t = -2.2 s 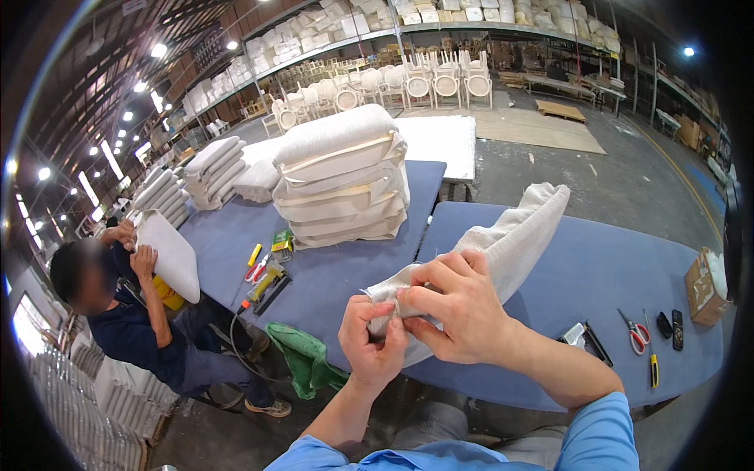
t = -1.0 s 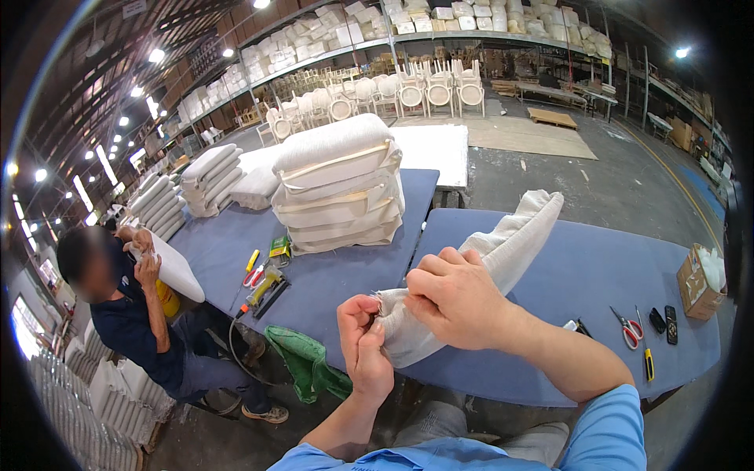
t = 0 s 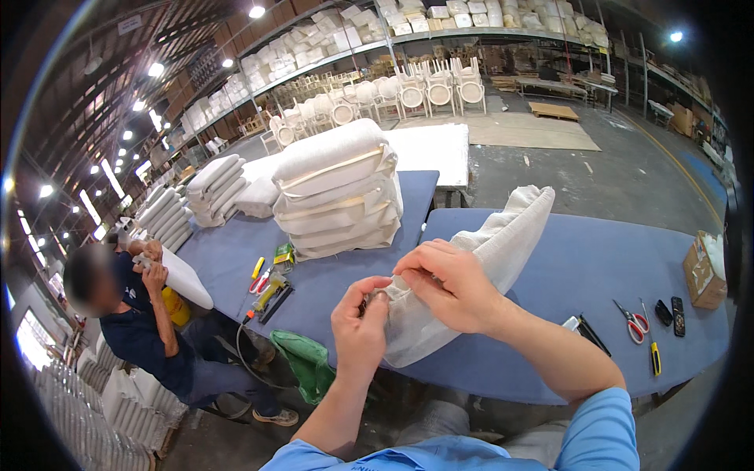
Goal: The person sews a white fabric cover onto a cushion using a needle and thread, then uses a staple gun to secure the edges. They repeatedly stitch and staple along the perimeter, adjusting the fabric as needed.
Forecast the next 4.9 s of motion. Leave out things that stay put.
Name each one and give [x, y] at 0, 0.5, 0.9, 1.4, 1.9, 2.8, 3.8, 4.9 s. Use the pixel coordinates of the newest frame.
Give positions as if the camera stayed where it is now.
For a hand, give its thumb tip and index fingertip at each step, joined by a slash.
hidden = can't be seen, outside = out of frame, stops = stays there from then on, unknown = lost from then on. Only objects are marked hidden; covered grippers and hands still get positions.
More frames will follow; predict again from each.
white fabric-covered seat cushion: [485, 268] [479, 262] [476, 263] [465, 264] [469, 264] [488, 331] [461, 337] [462, 333]
left hand: [383, 295]/[384, 279] [380, 301]/[372, 278] [348, 301]/[355, 276] [365, 319]/[360, 284] [404, 332]/[365, 284] [433, 425]/[443, 361] [378, 375]/[395, 362] [380, 363]/[396, 363]
right hand: [411, 276]/[402, 272] [402, 283]/[397, 278] [407, 301]/[400, 293] [398, 319]/[386, 310] [419, 322]/[402, 294] [464, 396]/[464, 365] [420, 407]/[409, 399] [414, 398]/[412, 394]

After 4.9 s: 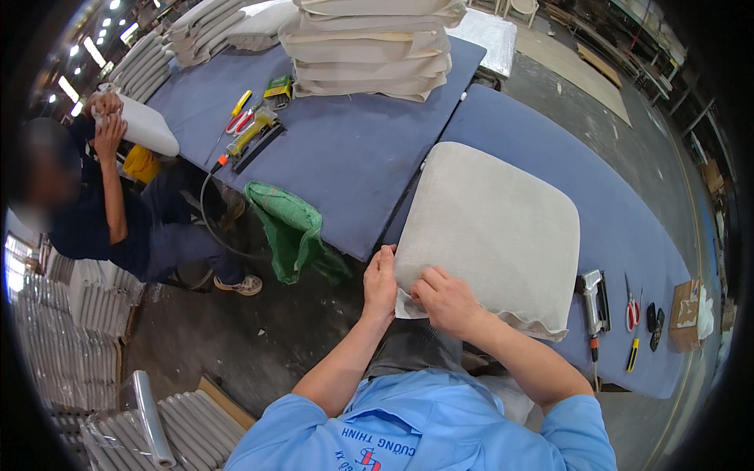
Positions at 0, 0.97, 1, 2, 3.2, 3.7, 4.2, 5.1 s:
white fabric-covered seat cushion: [492, 235] [486, 236] [486, 236] [489, 237] [487, 230] [489, 235] [493, 248] [519, 240]
left hand: [383, 245]/[399, 247] [406, 295]/[408, 300] [405, 296]/[408, 300] [404, 306]/[407, 306] [414, 293]/[420, 289] [408, 297]/[412, 290] [387, 308]/[406, 270] [426, 235]/[432, 230]
right hand: [419, 301]/[418, 295] [419, 297]/[413, 290] [419, 298]/[412, 290] [422, 296]/[418, 292] [421, 294]/[414, 285] [484, 271]/[486, 270] [515, 351]/[523, 350] [579, 309]/[590, 298]

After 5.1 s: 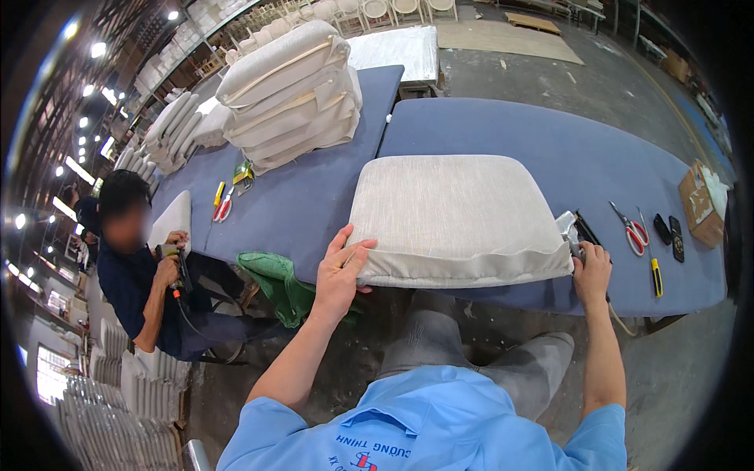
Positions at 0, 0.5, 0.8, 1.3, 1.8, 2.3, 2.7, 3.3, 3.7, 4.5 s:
white fabric-covered seat cushion: [454, 219] [445, 229] [484, 220] [474, 219] [473, 228] [473, 224] [473, 222] [485, 206] stops
yellow-handled screwdriver: [653, 257] [653, 257] [653, 257] [641, 253] [597, 312] [602, 243] [575, 212] [592, 295] [529, 364] [518, 360]
silver pneumatic staple gun: [577, 233] [577, 233] [577, 233] [577, 233] [577, 233] [577, 233] [585, 210] [602, 207] stops
left hand: [362, 247]/[372, 242] [361, 274]/[369, 266] [407, 292]/[410, 281] [427, 323]/[423, 280] [426, 303]/[419, 265] [407, 279]/[374, 256] [414, 290]/[388, 259] [429, 261]/[419, 253] [468, 279]/[460, 269] [464, 278]/[450, 276]
right hand: [573, 259]/[580, 242] [556, 241]/[552, 240] [558, 208]/[556, 211] [647, 268]/[658, 265] [593, 328]/[597, 317] [591, 252]/[602, 250] [584, 227]/[594, 220] [583, 310]/[586, 308] [531, 385]/[538, 373] [531, 372]/[525, 360]

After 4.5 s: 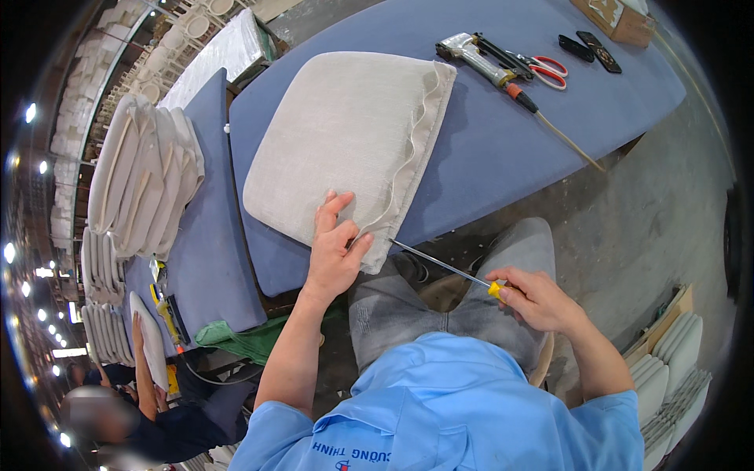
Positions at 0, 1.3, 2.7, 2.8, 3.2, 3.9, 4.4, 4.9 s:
yellow-handled screwdriver: [483, 284] [479, 272] [462, 287] [461, 286] [475, 284] [464, 256] [466, 261] [470, 246]
right hand: [503, 291]/[490, 280] [505, 292]/[496, 265] [474, 309]/[466, 284] [474, 307]/[467, 281] [474, 299]/[462, 287] [478, 271]/[465, 249] [479, 275]/[464, 257] [478, 256]/[463, 238]

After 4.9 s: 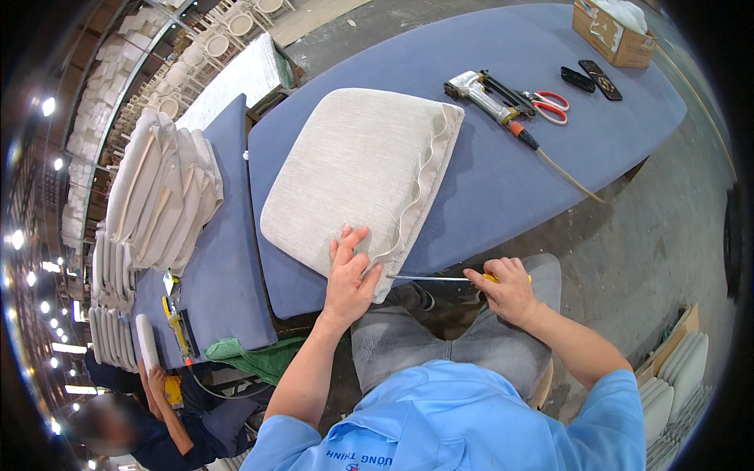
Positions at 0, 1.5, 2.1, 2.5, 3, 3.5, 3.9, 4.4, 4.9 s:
white fabric-covered seat cushion: [359, 184] [389, 167] [386, 161] [392, 162] [371, 181] [368, 187] [361, 186] [361, 187] [368, 180]
yellow-handled screwdriver: [471, 279] [444, 280] [449, 281] [445, 266] [499, 325] [526, 292] [508, 281] [504, 243] [492, 282]
left hand: [379, 267]/[366, 273] [364, 265]/[350, 227] [364, 258]/[350, 227] [371, 254]/[370, 229] [419, 330]/[416, 320] [368, 294]/[360, 287] [407, 297]/[405, 295] [374, 286]/[363, 284] [386, 275]/[373, 269]
right hand: [480, 288]/[466, 271] [436, 279]/[443, 289] [435, 280]/[445, 290] [438, 273]/[442, 270] [501, 328]/[512, 324] [524, 298]/[530, 299] [507, 286]/[511, 289] [501, 253]/[498, 252] [495, 299]/[495, 282]

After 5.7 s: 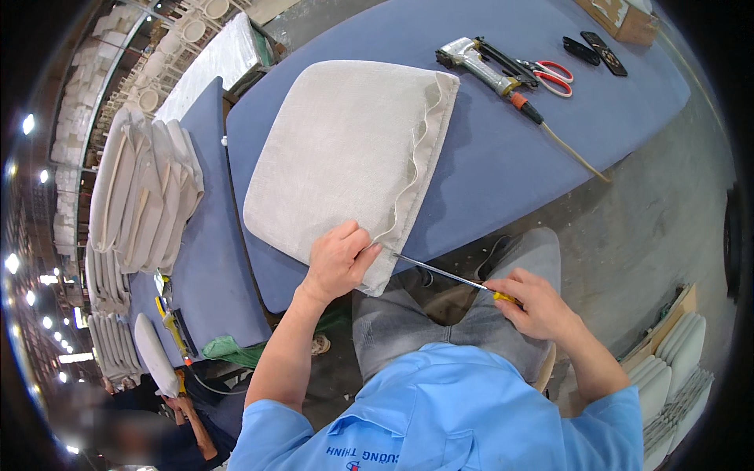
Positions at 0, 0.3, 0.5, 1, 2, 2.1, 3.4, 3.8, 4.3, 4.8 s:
yellow-handled screwdriver: [485, 288] [491, 287] [491, 285] [493, 282] [489, 280] [490, 281] [485, 267] [486, 264] [478, 276] [478, 272]
right hand: [499, 304]/[490, 286] [505, 303]/[494, 283] [507, 303]/[496, 282] [522, 307]/[499, 278] [499, 293]/[488, 280] [498, 293]/[487, 282] [497, 278]/[486, 264] [498, 274]/[487, 260] [488, 283]/[477, 279] [485, 272]/[486, 276]

